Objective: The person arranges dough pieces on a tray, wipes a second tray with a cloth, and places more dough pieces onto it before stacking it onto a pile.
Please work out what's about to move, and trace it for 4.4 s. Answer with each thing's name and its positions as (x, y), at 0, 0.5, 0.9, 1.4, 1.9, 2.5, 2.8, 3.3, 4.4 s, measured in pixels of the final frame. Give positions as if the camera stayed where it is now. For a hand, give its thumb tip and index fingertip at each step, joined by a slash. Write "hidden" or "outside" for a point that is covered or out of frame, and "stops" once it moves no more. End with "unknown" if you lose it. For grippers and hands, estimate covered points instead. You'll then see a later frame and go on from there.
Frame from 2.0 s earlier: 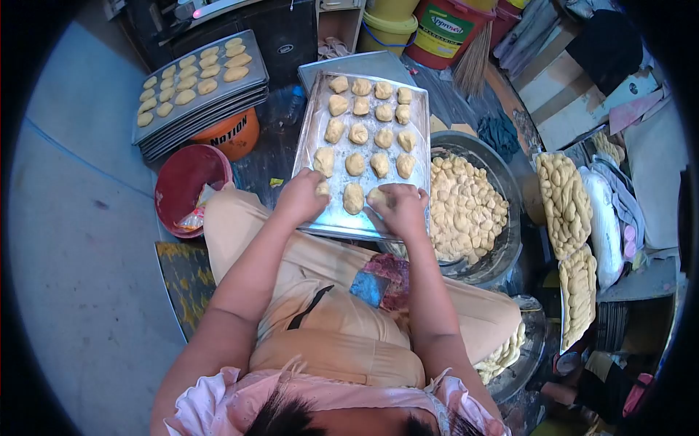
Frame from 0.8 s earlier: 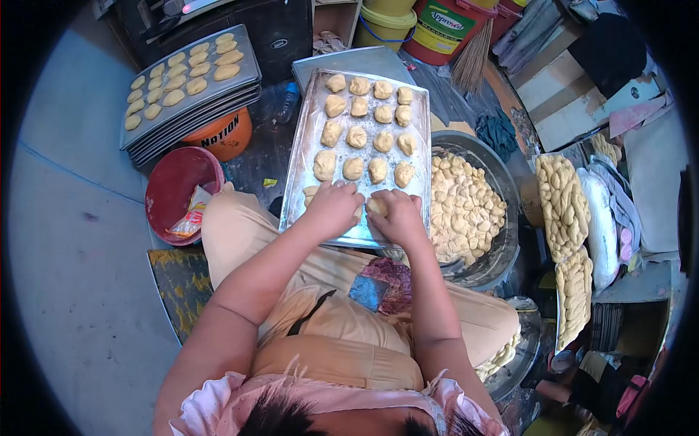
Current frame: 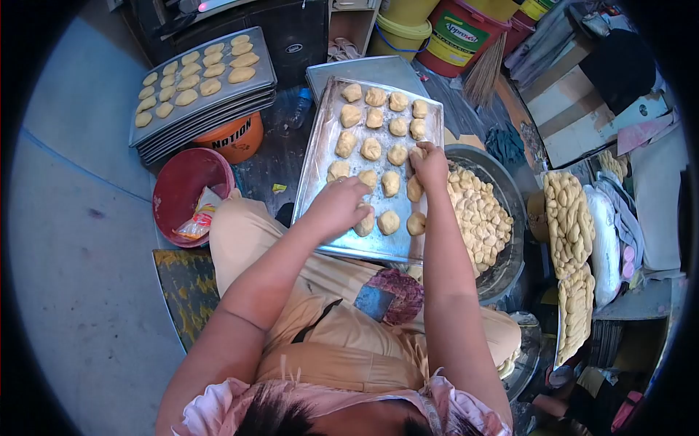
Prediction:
left hand: (368, 210)/(368, 194) (359, 191)/(356, 178) (334, 195)/(323, 175) (368, 236)/(370, 217) (368, 235)/(369, 215) (356, 206)/(349, 180) (326, 139)/(319, 123) (307, 116)/(306, 117) (321, 80)/(322, 83)
right hand: (411, 152)/(420, 145) (410, 134)/(417, 120) (427, 187)/(437, 178) (406, 233)/(414, 214) (414, 201)/(427, 182) (401, 211)/(419, 187) (397, 167)/(418, 140) (337, 133)/(355, 109) unknown

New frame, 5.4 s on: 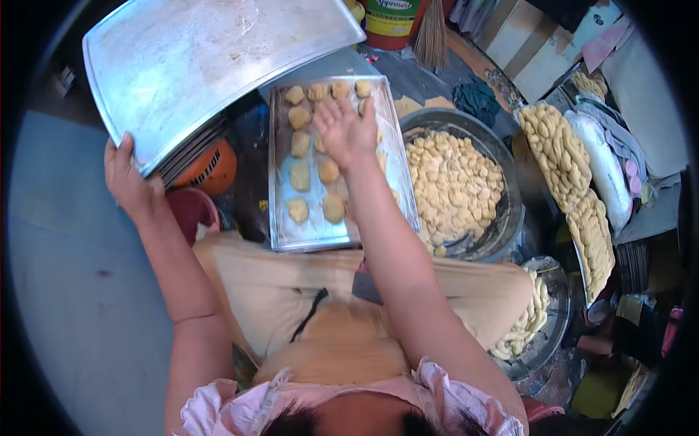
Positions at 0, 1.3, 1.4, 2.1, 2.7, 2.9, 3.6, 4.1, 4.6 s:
empty metal baking tray: (213, 54) (271, 138) (276, 126) (336, 156) (333, 160) (334, 158) (334, 155) (329, 152) (328, 152)
small square metal scraper: (365, 284) (365, 284) (365, 284) (365, 284) (365, 284) (367, 287) (392, 257) (383, 191) (351, 117)
left hand: (126, 135)/(125, 121) (196, 251)/(192, 235) (227, 249)/(222, 228) (262, 186)/(267, 186) (270, 191)/(267, 186) (269, 191)/(268, 187) (270, 171)/(265, 162) (274, 177)/(264, 157) (274, 177)/(265, 157)
right hand: (373, 98)/(334, 93) (380, 174)/(308, 161) (397, 155)/(348, 133) (407, 130)/(405, 126) (393, 170)/(397, 157) (372, 299)/(364, 295) (382, 274)/(366, 255) (380, 200)/(370, 173) (354, 115)/(338, 100)

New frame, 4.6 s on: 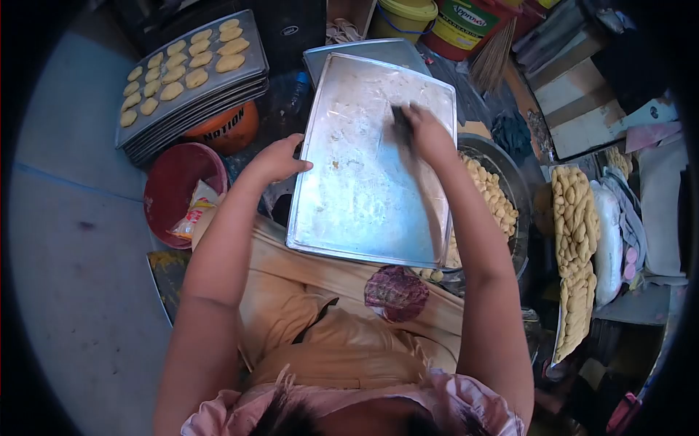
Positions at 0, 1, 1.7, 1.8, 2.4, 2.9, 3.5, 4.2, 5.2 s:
small square metal scraper: (402, 122) (357, 236) (358, 87) (354, 135) (372, 82) (368, 311) (350, 287) stops
pink patterned cloth: (395, 293) (395, 293) (395, 293) (395, 293) (395, 293) (395, 293) (390, 296) (422, 285) (349, 259)
left hand: (308, 167)/(302, 139) (304, 164)/(301, 138) (295, 167)/(303, 145) (297, 169)/(302, 144) (299, 176)/(301, 146) stops
right hand: (417, 129)/(405, 106) (373, 237)/(357, 208) (366, 89)/(361, 69) (365, 140)/(354, 112) (382, 84)/(376, 68) (376, 318)/(368, 305) (397, 299)/(398, 283) (451, 278)/(452, 269) (343, 286)/(331, 254)

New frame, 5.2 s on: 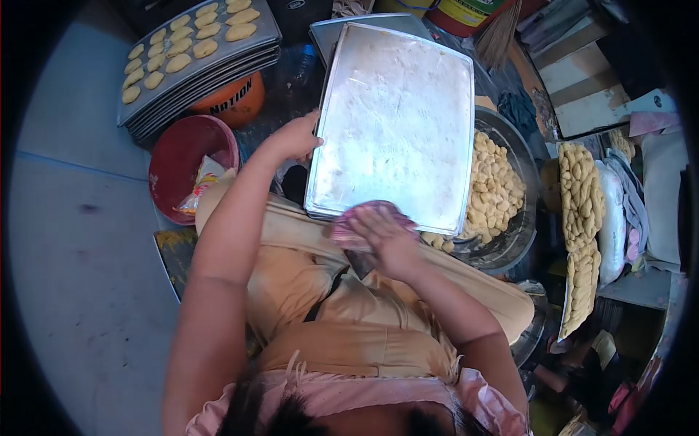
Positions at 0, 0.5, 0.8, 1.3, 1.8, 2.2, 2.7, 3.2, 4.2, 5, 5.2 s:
pink patterned cloth: (369, 225) (447, 153) (435, 66) (320, 45) (397, 48) (400, 47) (325, 197) (433, 137) (374, 267) stops
left hand: (320, 144)/(320, 115) (322, 142)/(323, 106) (322, 140)/(322, 105) (322, 141)/(317, 111) (319, 141)/(317, 105) (321, 142)/(320, 104) (303, 142)/(322, 116) (306, 128)/(308, 114) (313, 136)/(290, 117) (451, 251)/(456, 257) (451, 268)/(440, 261)
right hand: (366, 252)/(354, 218) (448, 143)/(461, 126) (432, 49)/(454, 49) (327, 16)/(333, 3) (376, 32)/(365, 17) (371, 28)/(381, 17) (313, 216)/(298, 190) (416, 117)/(430, 125) (425, 191)/(442, 167) (430, 266)/(449, 244) (450, 261)/(434, 250)

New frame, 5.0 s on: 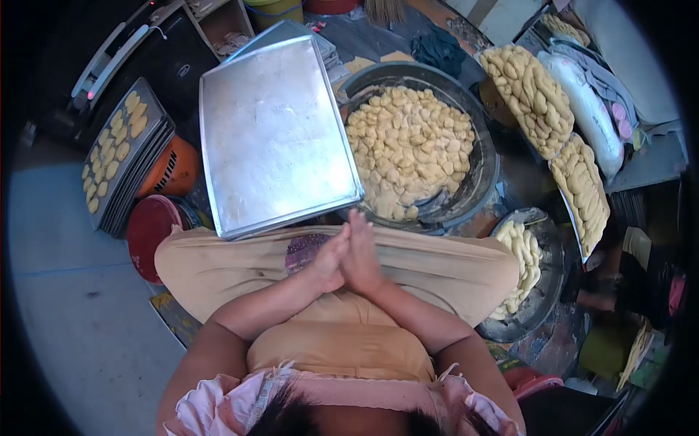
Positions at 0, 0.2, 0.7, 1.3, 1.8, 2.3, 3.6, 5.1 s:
clump of floured dough pieces: hidden hidden hidden hidden hidden hidden (385, 177) (377, 190)
left hand: (342, 221)/(369, 223) (369, 236)/(370, 233) (331, 225)/(336, 227) (388, 221)/(375, 224) (359, 177)/(351, 179) (353, 178)/(342, 183) (354, 177)/(357, 182) (368, 189)/(361, 184)
right hand: (338, 243)/(353, 214) (370, 229)/(361, 224) (352, 240)/(342, 241) (412, 172)/(417, 169) (358, 190)/(366, 170) (391, 147)/(409, 135) (375, 204)/(369, 190) (390, 193)/(398, 201)

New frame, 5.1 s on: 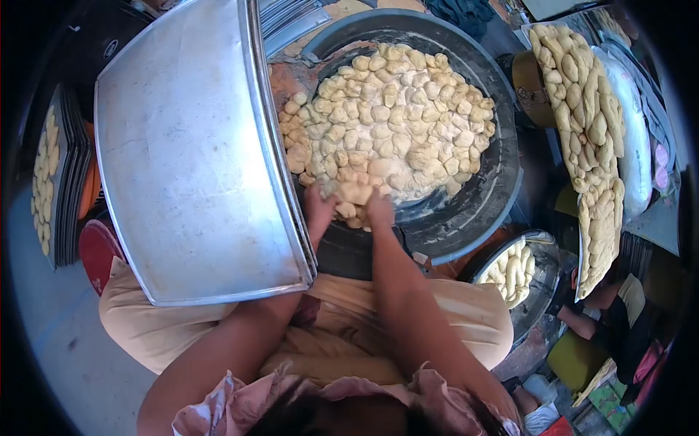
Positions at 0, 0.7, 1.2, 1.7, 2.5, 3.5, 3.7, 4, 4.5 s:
clump of floured dough pieces: (352, 196) (340, 183) (340, 185) (357, 188) (357, 188) (357, 188) (349, 187) (369, 188) (362, 192)
left hand: (340, 194)/(332, 184) (325, 185)/(332, 177) (328, 193)/(338, 177) (311, 170)/(297, 162) (346, 180)/(349, 178) (331, 178)/(322, 184) (308, 169)/(307, 170) (368, 209)/(358, 194) (351, 201)/(345, 187)
right hand: (371, 189)/(381, 195) (354, 176)/(354, 159) (355, 178)/(354, 166) (316, 220)/(320, 193) (396, 159)/(398, 149) (389, 138)/(409, 130) (335, 187)/(350, 158) (382, 157)/(391, 136) (371, 186)/(370, 179)

